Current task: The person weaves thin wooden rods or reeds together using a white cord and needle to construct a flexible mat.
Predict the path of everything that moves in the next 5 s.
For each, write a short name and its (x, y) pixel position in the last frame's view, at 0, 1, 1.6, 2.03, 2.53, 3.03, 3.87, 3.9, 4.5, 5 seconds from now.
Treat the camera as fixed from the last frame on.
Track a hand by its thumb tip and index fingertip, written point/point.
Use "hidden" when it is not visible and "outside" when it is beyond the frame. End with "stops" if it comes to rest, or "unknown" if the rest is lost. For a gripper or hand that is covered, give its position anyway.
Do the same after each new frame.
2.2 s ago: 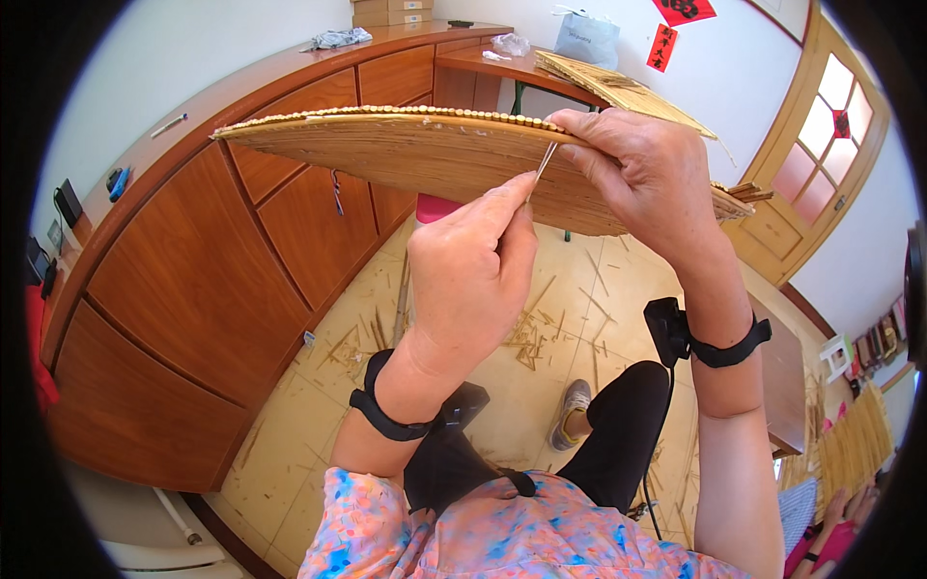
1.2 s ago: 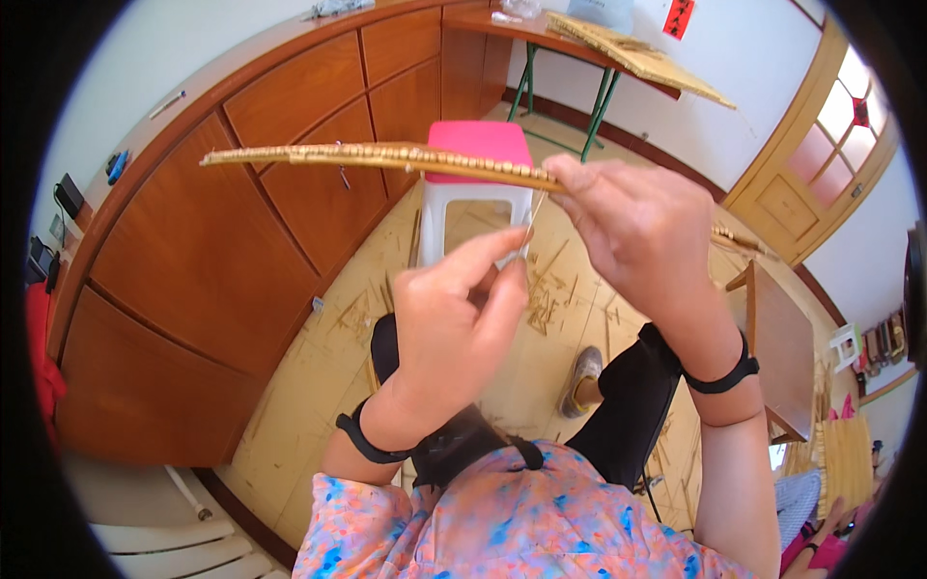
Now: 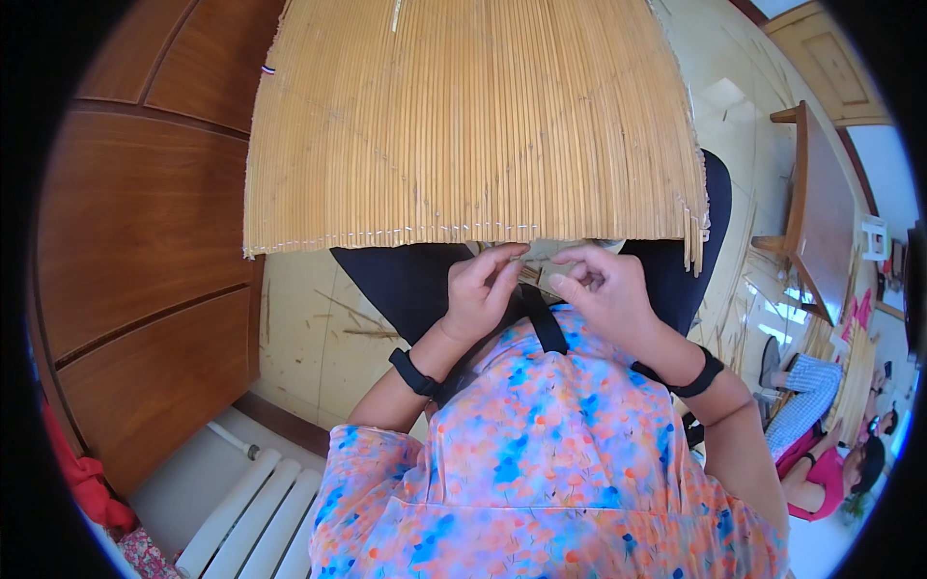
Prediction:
woven reed mat: (463, 94) (474, 106) (475, 107) (477, 106) (479, 99) (485, 86) (485, 84) (485, 84) (486, 89) (484, 95)
metal sewing needle: (527, 261) (530, 258) (532, 255) (535, 257) (537, 256) (547, 250) (549, 248) (549, 249) (551, 244) hidden
left hand: (514, 264)/(520, 249) (520, 259)/(522, 252) (519, 248)/(526, 246) (521, 250)/(527, 252) (528, 254)/(539, 244) (536, 252)/(537, 260) (538, 253)/(551, 247) (539, 253)/(553, 245) (544, 244)/(546, 253) (536, 235)/(543, 238)
right hand: (557, 274)/(561, 267) (545, 236)/(551, 243) (544, 239)/(548, 240) (546, 239)/(549, 243) (555, 236)/(563, 240) (571, 233)/(570, 235) (557, 261)/(565, 254) (558, 257)/(566, 253) (566, 232)/(565, 230) (558, 235)/(558, 240)

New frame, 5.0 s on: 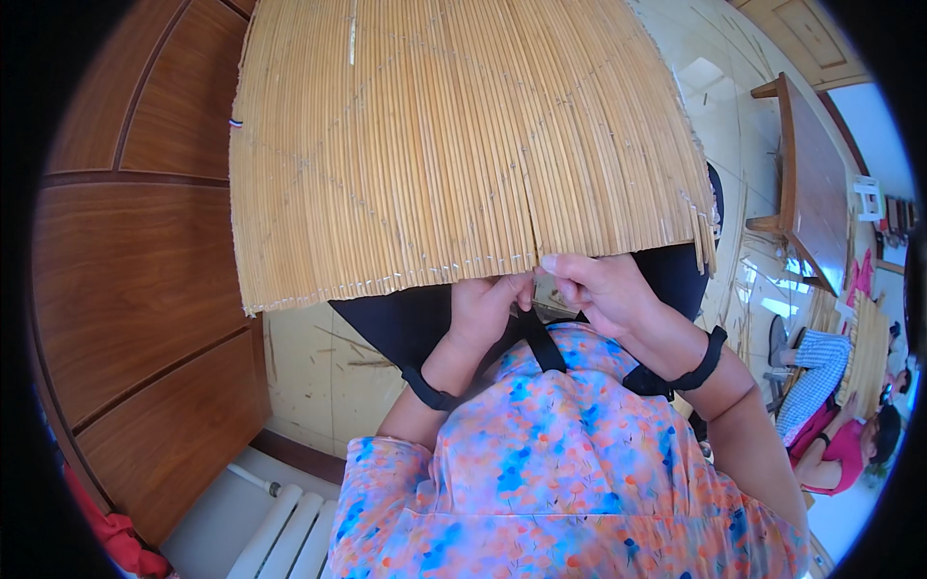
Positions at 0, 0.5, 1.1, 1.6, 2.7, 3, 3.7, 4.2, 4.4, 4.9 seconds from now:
woven reed mat: (455, 122) (459, 122) (473, 118) (478, 112) (478, 119) (484, 164) (468, 131) (475, 141) (472, 142) (470, 129)
white cord: hidden hidden hidden hidden (556, 273) (713, 322) (636, 222) (639, 211) (634, 204) (556, 218)
left hand: (524, 263)/(531, 264) (518, 262)/(525, 256) (423, 323)/(426, 309) (526, 254)/(524, 249) (518, 192)/(523, 197) (808, 79)/(796, 101) outside unknown
right hand: (546, 261)/(547, 266) (539, 258)/(539, 267) (530, 262)/(534, 265) (531, 266)/(534, 262) (522, 265)/(525, 268) (526, 268)/(533, 268) (525, 272)/(532, 268) (526, 266)/(536, 273) (523, 268)/(533, 274) (535, 278)/(536, 281)

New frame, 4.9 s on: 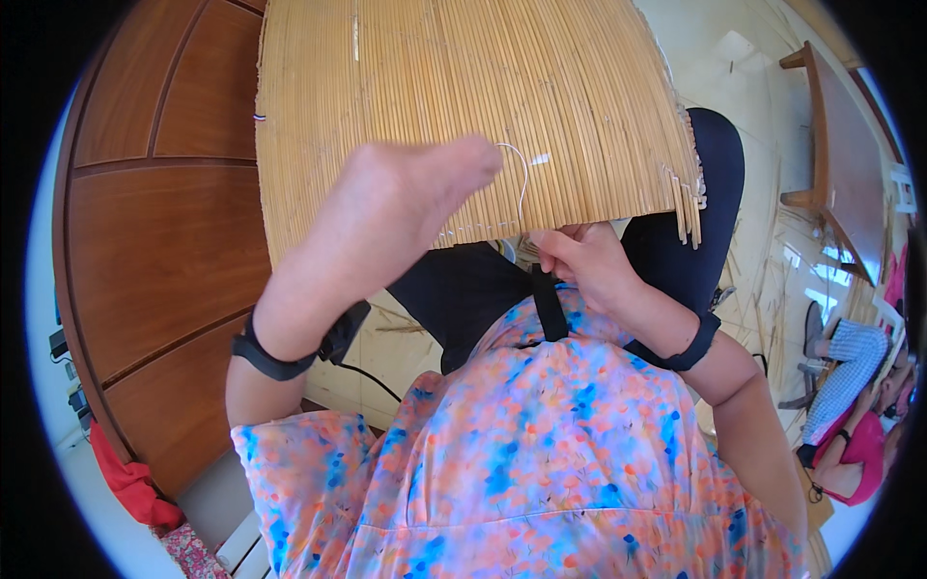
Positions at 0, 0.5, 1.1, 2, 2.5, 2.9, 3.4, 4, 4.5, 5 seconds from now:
woven reed mat: (461, 94) (462, 96) (463, 96) (467, 95) (468, 94) (487, 80) (485, 64) (500, 54) (500, 59) (486, 63)
white cord: (521, 162) (505, 145) (506, 144) (510, 142) (514, 143) (511, 145) (504, 145) (508, 146) (504, 143) (496, 143)
left hand: (472, 174)/(486, 162) (457, 228)/(484, 211) (456, 233)/(487, 213) (485, 235)/(502, 219) (500, 234)/(500, 229) (496, 237)/(494, 235) (516, 240)/(508, 232) (496, 231)/(500, 223) (510, 230)/(511, 222) (522, 230)/(527, 217)
right hand: (533, 234)/(535, 238) (524, 228)/(526, 231) (523, 228)/(525, 230) (523, 228)/(523, 228) (523, 230)/(519, 230) (514, 233)/(513, 240) (512, 231)/(513, 247) (515, 222)/(516, 247) (517, 212)/(516, 250) (536, 205)/(525, 240)

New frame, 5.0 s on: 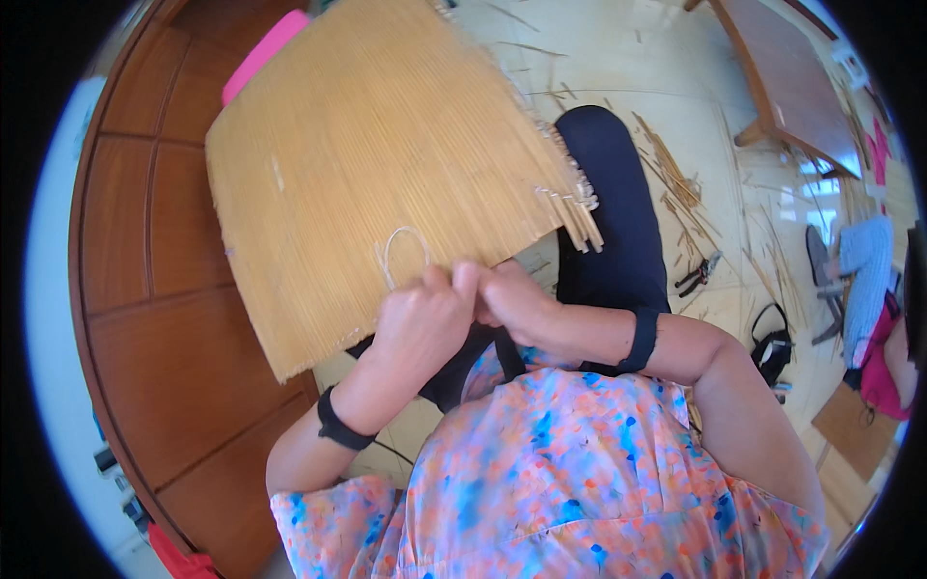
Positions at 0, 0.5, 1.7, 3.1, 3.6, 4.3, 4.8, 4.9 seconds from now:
woven reed mat: (377, 162) (364, 194) (353, 182) (326, 167) (327, 177) (338, 177) (320, 180) (313, 168)
metal sewing needle: hidden hidden hidden hidden (381, 351) (437, 336) (443, 333) (445, 335)
white cord: (404, 229) (416, 250) (404, 243) (414, 215) (415, 262) (458, 302) (458, 309) (464, 287)
left hand: (452, 293)/(449, 282) (461, 324)/(462, 313) (453, 276)/(456, 263) (466, 266)/(465, 264) (385, 343)/(375, 344) (439, 345)/(440, 349) (446, 345)/(447, 346) (447, 346)/(448, 348)
right hand: (460, 266)/(461, 299) (472, 258)/(458, 291) (446, 260)/(452, 276) (437, 241)/(443, 269) (450, 236)/(456, 269) (469, 234)/(476, 245) (455, 215)/(456, 244) (459, 198)/(460, 232)

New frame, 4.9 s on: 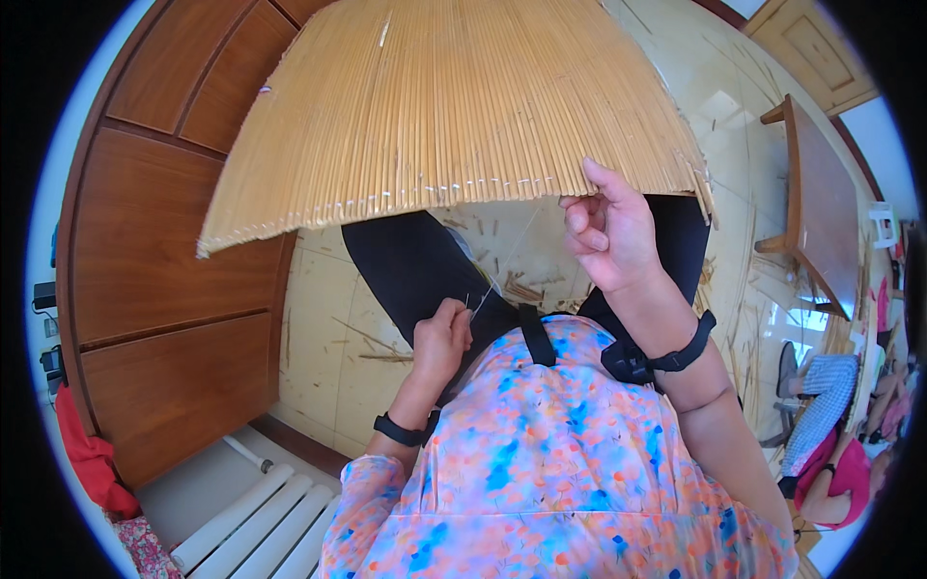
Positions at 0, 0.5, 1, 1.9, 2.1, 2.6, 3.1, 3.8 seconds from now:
woven reed mat: (466, 72) (453, 78) (446, 74) (334, 4) outside outside outside outside
metal sewing needle: (466, 300) (465, 276) (462, 231) hidden hidden outside outside outside
white cord: (504, 261) (486, 262) (467, 223) hidden hidden outside outside outside
left hand: (464, 311)/(463, 314) (460, 264)/(457, 266) (449, 219)/(450, 223) (350, 96)/(348, 90) (371, 16)/(384, 24) outside outside (438, 5)/outside
right hand: (583, 168)/(570, 195) (566, 167)/(556, 197) (585, 201)/(564, 219) outside outside outside outside outside

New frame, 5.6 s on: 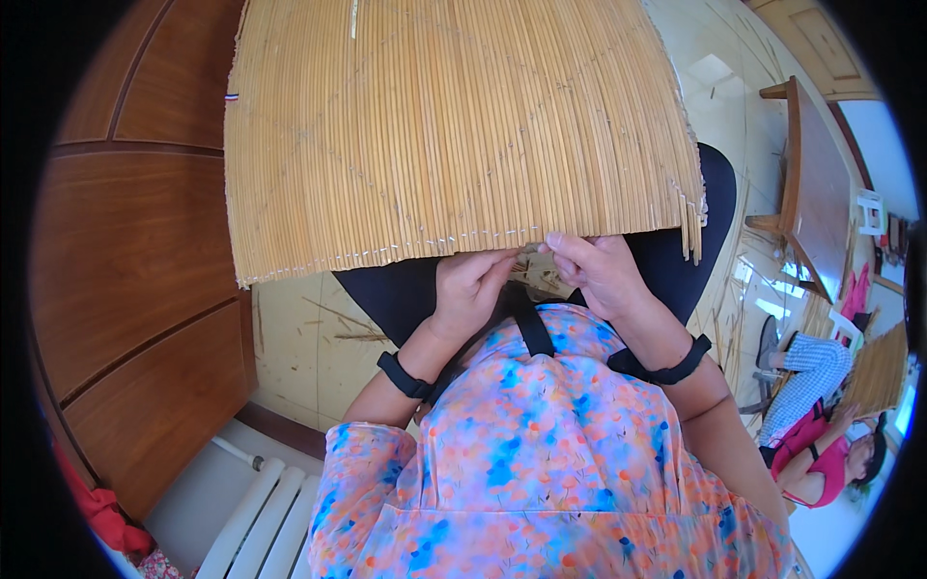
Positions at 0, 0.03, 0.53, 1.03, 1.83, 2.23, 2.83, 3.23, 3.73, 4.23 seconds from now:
woven reed mat: (452, 96) (452, 96) (454, 92) (402, 49) (191, 5) (266, 11) (440, 32) (457, 36) (448, 29) (448, 28)
metal sewing needle: (523, 252) (523, 252) (520, 269) (492, 264) (445, 35) hidden hidden hidden hidden hidden
white cord: hidden hidden hidden hidden (511, 163) (565, 226) (531, 298) hidden hidden hidden
left hand: (506, 255)/(513, 247) (506, 256)/(513, 248) (494, 276)/(502, 265) (468, 281)/(477, 269) (449, 112)/(469, 94) (523, 172)/(537, 149) (530, 262)/(538, 261) (522, 265)/(528, 260) stops
right hand: (549, 233)/(546, 245) (550, 233)/(547, 245) (579, 261)/(578, 245) (590, 210)/(555, 184) outside (587, 129)/(584, 75) (571, 219)/(567, 194) (556, 238)/(544, 212) (559, 243)/(533, 216) (561, 250)/(540, 222)

